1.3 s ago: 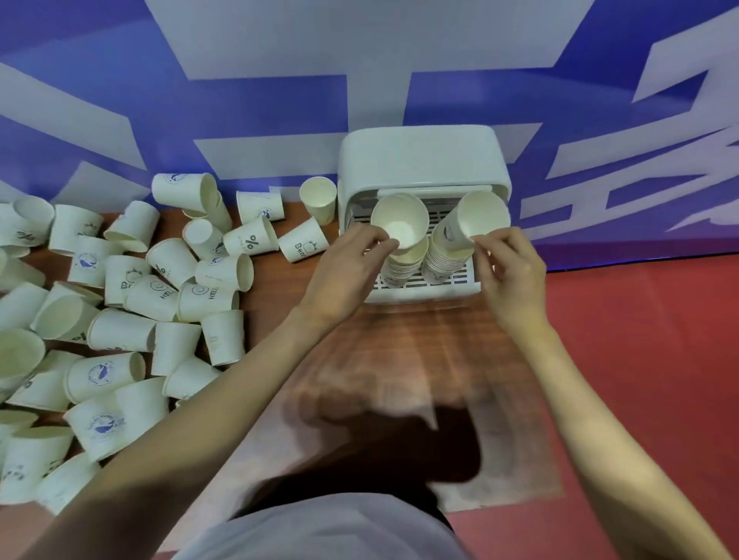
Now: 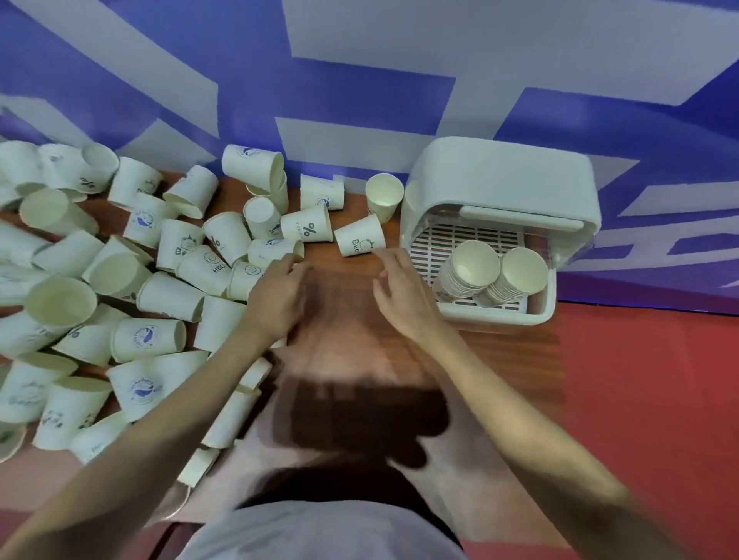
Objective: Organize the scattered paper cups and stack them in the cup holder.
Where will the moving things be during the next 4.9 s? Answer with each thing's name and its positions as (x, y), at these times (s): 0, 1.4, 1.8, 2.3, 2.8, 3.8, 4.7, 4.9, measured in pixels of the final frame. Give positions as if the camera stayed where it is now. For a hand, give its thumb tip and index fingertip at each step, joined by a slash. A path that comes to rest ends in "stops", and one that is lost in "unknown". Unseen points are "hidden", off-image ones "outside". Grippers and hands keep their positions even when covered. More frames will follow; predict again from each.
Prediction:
paper cup with Beer print: (360, 236) (461, 252) (558, 255) (543, 264) (523, 268) (523, 268) (523, 268) hidden
paper cup with swirl print: (245, 281) (382, 262) (494, 241) (484, 262) (474, 261) stops
paper cup with green print: (264, 318) (264, 318) (264, 318) (264, 318) (264, 318) (267, 322) (418, 289) (528, 252)
white paper cup: (255, 372) (255, 372) (255, 372) (255, 372) (255, 372) (223, 371) (324, 345) (401, 292)
left hand: (297, 289)/(306, 269) (349, 279)/(361, 262) (450, 263)/(466, 257) (425, 298)/(451, 288) (436, 297)/(454, 265) (218, 374)/(208, 345) (309, 334)/(328, 316) (390, 290)/(403, 276)
right hand: (377, 278)/(376, 249) (493, 263)/(490, 256) (566, 280)/(564, 274) (539, 297)/(534, 289) (506, 298)/(512, 271) (271, 333)/(262, 294) (442, 308)/(438, 299) (546, 291)/(545, 277)

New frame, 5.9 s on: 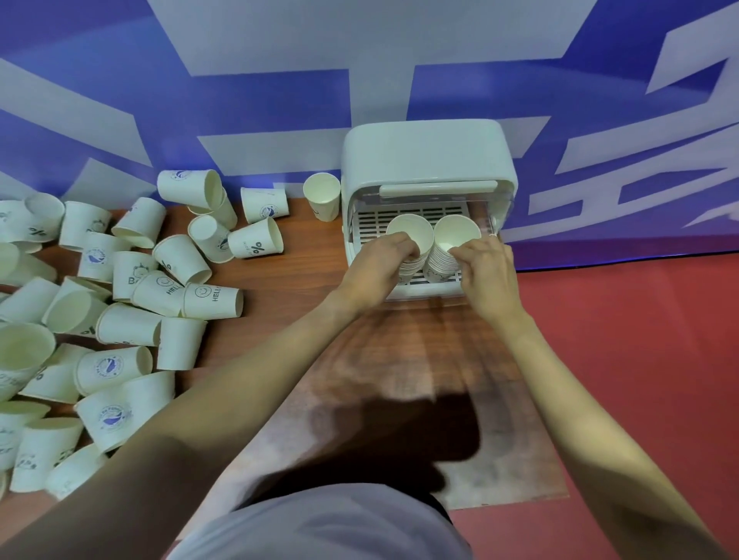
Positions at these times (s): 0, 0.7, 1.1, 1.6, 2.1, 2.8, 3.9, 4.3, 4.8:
white paper cup: (194, 429) (194, 429) (194, 429) (201, 421) (320, 336) (495, 212) (456, 233) stops
paper cup with green print: (114, 491) (114, 491) (114, 491) (127, 506) (211, 427) (408, 200) (410, 236) stops
left hand: (387, 267)/(409, 260) (225, 365)/(230, 337) (138, 458)/(135, 439) (136, 464)/(144, 439) (224, 395)/(235, 385) (410, 233)/(414, 234) (394, 261)/(401, 247) (208, 388)/(212, 364) (44, 513)/(44, 485)
right hand: (469, 264)/(454, 255) (323, 362)/(312, 338) (216, 412)/(211, 382) (221, 410)/(219, 406) (338, 344)/(335, 336) (498, 239)/(492, 227) (452, 263)/(450, 240) (311, 372)/(302, 342) unknown

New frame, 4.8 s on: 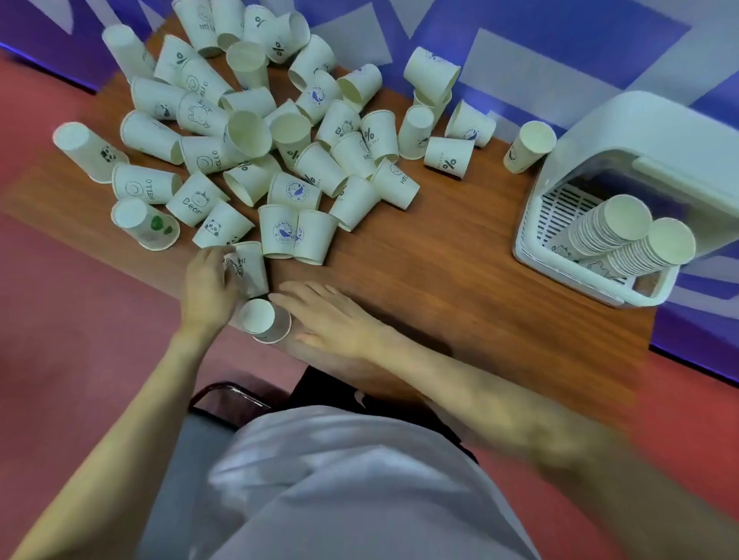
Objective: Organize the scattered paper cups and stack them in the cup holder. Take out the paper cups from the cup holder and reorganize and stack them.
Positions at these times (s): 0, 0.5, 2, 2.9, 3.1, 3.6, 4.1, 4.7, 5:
paper cup with line drawing: (248, 268) (251, 268) (579, 197) (626, 209) (622, 212) (614, 216) (596, 217) hidden hidden
white paper cup: (264, 320) (268, 315) outside (723, 235) (713, 238) (708, 239) (681, 239) hidden hidden
stack of paper cups: (602, 229) (602, 229) (602, 229) (602, 229) (602, 229) (602, 229) (602, 225) (617, 206) (621, 205)
stack of paper cups: (645, 251) (645, 251) (645, 251) (645, 251) (645, 251) (645, 251) (648, 249) (659, 229) (659, 227)
left hand: (225, 271)/(230, 251) (233, 263)/(234, 241) (584, 218)/(586, 213) (623, 228)/(628, 226) (619, 232)/(621, 233) (618, 232)/(617, 231) (597, 260)/(583, 209) (629, 226)/(603, 198) (626, 224)/(606, 191)

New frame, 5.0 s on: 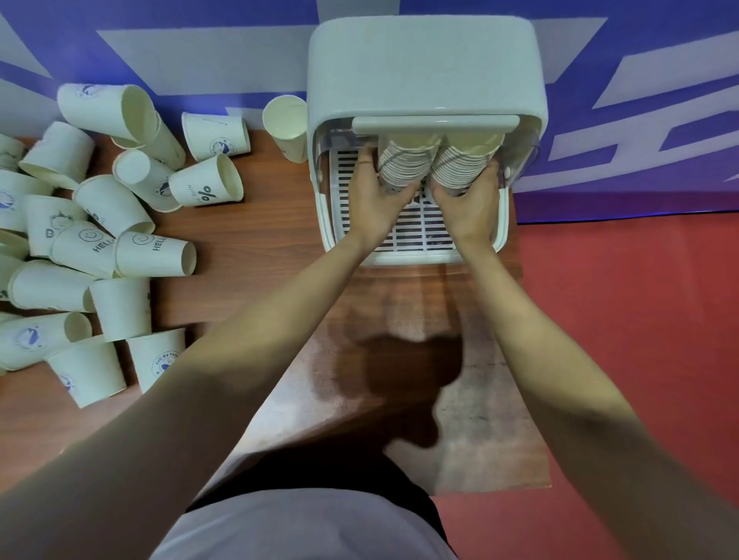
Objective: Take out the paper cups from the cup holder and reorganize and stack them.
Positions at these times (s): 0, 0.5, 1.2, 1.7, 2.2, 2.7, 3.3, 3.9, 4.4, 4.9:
paper cup with panda print: (32, 453) (32, 453) (32, 453) (32, 453) (46, 485) (76, 463) (198, 352) (367, 201) (378, 222) (377, 227)
paper cup with blue logo: (157, 358) (157, 358) (157, 358) (157, 358) (158, 360) (169, 363) (292, 302) (438, 217) (432, 222) (426, 230)
left hand: (421, 180)/(384, 150) (422, 179)/(396, 159) (373, 210)/(357, 184) (190, 338)/(177, 308) (64, 469)/(57, 434) (53, 472)/(56, 453) (175, 357)/(191, 350) (365, 233)/(360, 232) (368, 244)/(376, 237) (249, 269)/(250, 255)
right hand: (432, 176)/(470, 162) (437, 177)/(475, 163) (431, 208)/(475, 177) (279, 341)/(292, 296) (146, 390)/(142, 341) (163, 366)/(155, 329) (313, 323)/(314, 314) (437, 244)/(438, 235) (435, 254)/(432, 241) (324, 291)/(329, 268)

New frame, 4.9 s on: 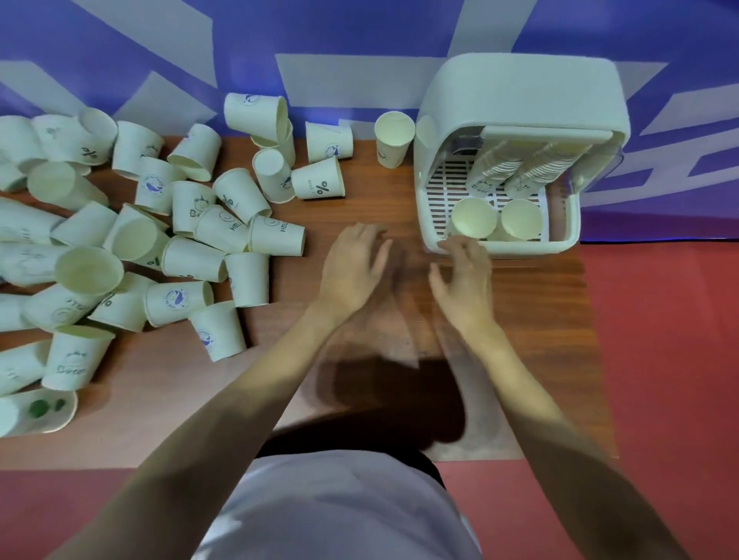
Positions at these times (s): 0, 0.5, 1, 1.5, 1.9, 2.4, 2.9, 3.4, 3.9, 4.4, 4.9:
paper cup with blue logo: (218, 330) (221, 331) (226, 348) (249, 320) (365, 265) (489, 192) (474, 218) stops
paper cup with percent sign: (248, 278) (248, 278) (250, 305) (318, 306) (447, 258) (553, 200) (521, 217) stops
paper cup with HELLO print: (277, 237) (277, 237) (277, 237) (277, 237) (277, 237) (277, 237) (277, 237) (277, 237) (266, 243) (296, 275) (322, 288)
paper cup with blue logo: (178, 301) (178, 301) (178, 301) (178, 301) (178, 301) (178, 301) (178, 301) (178, 301) (179, 300) (186, 300) (236, 319)
left hand: (386, 242)/(383, 232) (211, 320)/(198, 301) (200, 350)/(211, 318) (227, 333)/(229, 327) (334, 278)/(344, 271) (464, 206)/(465, 205) (448, 232)/(451, 233) (317, 275)/(322, 254) (173, 318)/(166, 298) (174, 313)/(149, 301) (208, 330)/(200, 316)
right hand: (437, 266)/(441, 248) (254, 302)/(247, 264) (250, 304)/(236, 284) (329, 310)/(326, 306) (464, 279)/(465, 270) (554, 222)/(553, 215) (520, 243)/(515, 230) (375, 266)/(376, 241) (270, 262)/(249, 220) (290, 283)/(282, 248) (318, 293)/(331, 285)

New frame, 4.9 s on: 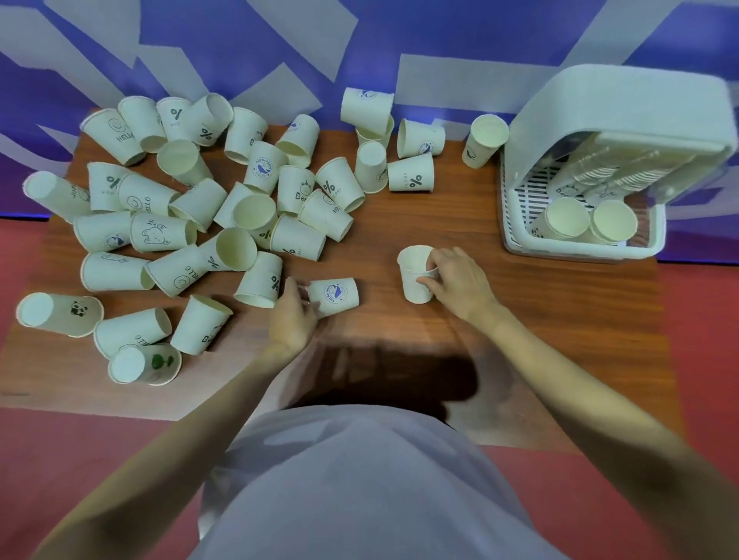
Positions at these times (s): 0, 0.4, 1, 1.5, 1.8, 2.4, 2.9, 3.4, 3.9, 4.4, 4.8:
paper cup with HELLO print: (417, 274) (496, 241) (670, 203) (616, 221) (616, 220) (616, 220) (616, 220) (616, 220) (616, 220) hidden hidden
paper cup with blue logo: (333, 296) (410, 273) (599, 191) (569, 217) (569, 216) (569, 216) (569, 216) (569, 216) (569, 216) (569, 216) hidden
paper cup with percent sign: (260, 279) (260, 279) (260, 279) (260, 279) (260, 279) (260, 279) (287, 280) (303, 299) (437, 271) (650, 223) (646, 213)
wide white paper cup: (229, 251) (229, 251) (229, 251) (229, 251) (229, 251) (229, 251) (228, 282) (231, 274) (345, 269) (563, 203) (600, 202)
left hand: (314, 303)/(307, 289) (392, 278)/(389, 257) (592, 203)/(594, 201) (558, 227)/(555, 228) (528, 235)/(533, 216) (271, 304)/(263, 279) (235, 282)/(215, 278) (235, 278)/(226, 291) (331, 251)/(333, 250) (545, 186)/(545, 188) (585, 182)/(573, 193)
right hand: (421, 277)/(433, 271) (511, 257)/(515, 257) (683, 223)/(679, 226) (620, 239)/(613, 235) (584, 243)/(589, 228) (367, 320)/(366, 279) (290, 301)/(280, 272) (319, 301)/(311, 293) (466, 266)/(462, 256) (694, 233)/(687, 226) (688, 218)/(678, 215)

